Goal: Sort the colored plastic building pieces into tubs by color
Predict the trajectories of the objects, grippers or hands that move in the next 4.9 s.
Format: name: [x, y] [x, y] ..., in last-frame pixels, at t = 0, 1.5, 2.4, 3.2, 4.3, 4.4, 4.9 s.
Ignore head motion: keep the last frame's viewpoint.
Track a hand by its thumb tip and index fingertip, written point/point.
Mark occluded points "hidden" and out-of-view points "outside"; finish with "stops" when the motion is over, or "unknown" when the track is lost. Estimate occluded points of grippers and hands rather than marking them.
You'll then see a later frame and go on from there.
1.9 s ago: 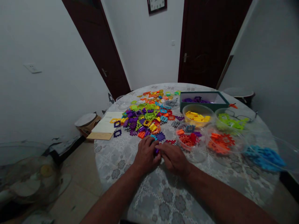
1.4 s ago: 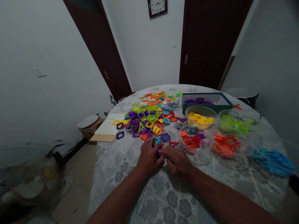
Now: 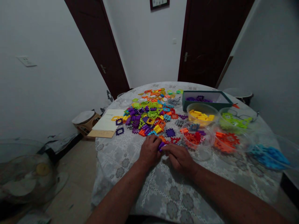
orange gear-shaped piece: hidden hidden hidden [151, 128] [215, 119] [227, 123] hidden
left hand: [164, 148]/[164, 143] [162, 144]/[162, 141] [152, 130]/[153, 132] [151, 130]/[150, 129] [156, 139]/[160, 133] [156, 138]/[159, 132] [158, 139]/[163, 131]
right hand: [169, 154]/[161, 151] [163, 164]/[155, 159] [164, 167]/[155, 161] [164, 151]/[157, 146] [221, 124]/[220, 123] [235, 127]/[233, 125] [169, 145]/[164, 139]

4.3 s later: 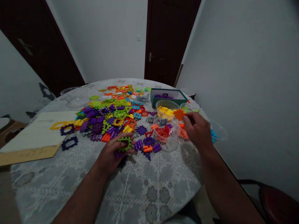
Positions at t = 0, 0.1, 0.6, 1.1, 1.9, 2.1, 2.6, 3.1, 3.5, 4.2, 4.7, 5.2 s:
orange gear-shaped piece: [179, 114] [186, 116] hidden hidden hidden hidden hidden hidden hidden hidden hidden hidden
lime green square frame piece: [125, 144] [124, 144] [128, 146] [146, 135] hidden hidden hidden hidden hidden hidden hidden hidden
dark purple frame piece: [120, 154] [119, 155] [121, 157] [122, 159] [123, 146] [127, 145] [147, 124] [164, 91] hidden hidden hidden hidden
purple square plate piece: [122, 162] [122, 162] [122, 162] [122, 162] [122, 162] [122, 162] [122, 162] [121, 158] [125, 152] [128, 144] hidden hidden
red triangular piece: hidden hidden hidden hidden hidden hidden [125, 147] [125, 147] [125, 147] [126, 150] [126, 152] [128, 157]
left hand: [126, 145]/[130, 136] [125, 144]/[129, 135] [128, 144]/[133, 134] [131, 143]/[135, 135] [121, 141]/[128, 134] [124, 141]/[129, 135] [119, 141]/[119, 136] [120, 168]/[119, 155] [125, 158]/[124, 145] [130, 150]/[125, 135] [125, 142]/[123, 133] [131, 136]/[122, 129]
right hand: [184, 118]/[182, 117] [192, 118]/[190, 118] [142, 148]/[136, 142] [150, 143]/[146, 138] [143, 145]/[138, 137] [132, 149]/[127, 143] [151, 129]/[149, 128] [170, 91]/[169, 87] [152, 162]/[148, 149] [139, 156]/[141, 138] [131, 144]/[132, 132] [132, 144]/[131, 134]

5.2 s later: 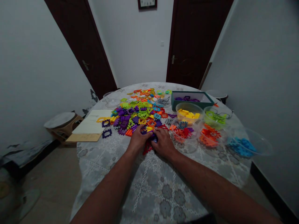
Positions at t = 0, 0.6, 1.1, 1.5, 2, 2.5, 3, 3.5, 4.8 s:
grey toothed piece: hidden hidden hidden hidden hidden hidden [154, 121] hidden [170, 120]
purple tube piece: hidden [152, 132] [147, 127] [139, 127] [138, 134] [143, 137] stops
left hand: [152, 133]/[145, 126] [151, 128]/[149, 125] [146, 125]/[146, 124] [139, 123]/[140, 124] [138, 124]/[142, 124] [142, 124]/[145, 122] [145, 125]/[147, 122] [146, 126]/[147, 120] [145, 125]/[145, 120]
right hand: [152, 141]/[152, 132] [153, 136]/[153, 129] [148, 132]/[147, 130] [142, 131]/[140, 128] [143, 133]/[140, 132] [155, 123]/[154, 120] [156, 121]/[156, 119] [152, 121]/[149, 118] [175, 119]/[174, 118]

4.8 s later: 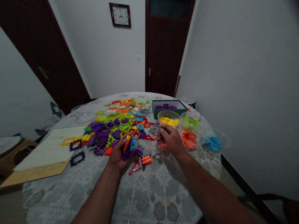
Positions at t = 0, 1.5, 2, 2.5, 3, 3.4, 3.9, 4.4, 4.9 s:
grey toothed piece: [155, 130] [155, 131] [173, 127] [148, 100] hidden hidden hidden hidden hidden
light blue frame piece: [134, 142] [134, 143] [136, 144] [136, 144] [137, 144] [137, 143] [203, 126] hidden hidden
orange frame piece: [127, 145] [128, 146] [130, 146] [129, 145] [130, 146] [130, 145] [132, 145] [132, 147] [131, 151]
yellow tube piece: [128, 138] [129, 138] [131, 138] [130, 138] [129, 139] [130, 138] [132, 139] [131, 142] [133, 142]
left hand: [128, 140]/[128, 134] [130, 141]/[128, 135] [132, 142]/[130, 135] [130, 141]/[129, 136] [130, 141]/[130, 135] [132, 140]/[131, 134] [131, 141]/[132, 135] [129, 141]/[132, 137] [132, 142]/[133, 137]
right hand: [159, 129]/[158, 127] [162, 138]/[158, 134] [180, 132]/[177, 129] [152, 101]/[149, 99] [139, 139]/[136, 133] [141, 145]/[137, 139] [205, 130]/[203, 123] [173, 139]/[169, 135] [134, 152]/[130, 151]

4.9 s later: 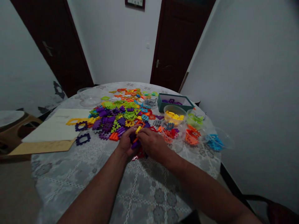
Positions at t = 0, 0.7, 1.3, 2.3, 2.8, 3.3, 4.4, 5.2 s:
orange frame piece: [136, 139] [200, 126] hidden hidden hidden hidden hidden hidden
yellow tube piece: [138, 130] [139, 131] [140, 132] [143, 134] [142, 134] [159, 115] hidden hidden
purple square plate piece: hidden hidden hidden [135, 138] [133, 138] [133, 138] hidden [141, 131]
purple gear-shaped piece: hidden [143, 136] hidden [175, 101] hidden hidden hidden hidden
right hand: [139, 140]/[135, 138] [205, 124]/[204, 121] [146, 142]/[140, 140] [180, 101]/[177, 100] [147, 133]/[141, 130] [162, 116]/[160, 115] [144, 144]/[141, 141] [151, 128]/[147, 122]

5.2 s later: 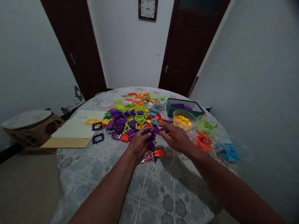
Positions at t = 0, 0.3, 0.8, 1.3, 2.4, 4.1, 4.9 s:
purple square plate piece: [151, 134] [152, 134] [184, 102] hidden hidden hidden hidden
left hand: [153, 134]/[151, 128] [154, 134]/[153, 128] [139, 127]/[139, 127] [136, 126]/[136, 127] [149, 141]/[151, 136] [162, 155]/[161, 151] [160, 139]/[164, 144]
right hand: [162, 131]/[158, 126] [156, 139]/[152, 136] [184, 106]/[182, 102] [146, 167]/[148, 141] [153, 145]/[152, 145] [160, 145]/[162, 150] [155, 146]/[155, 149]

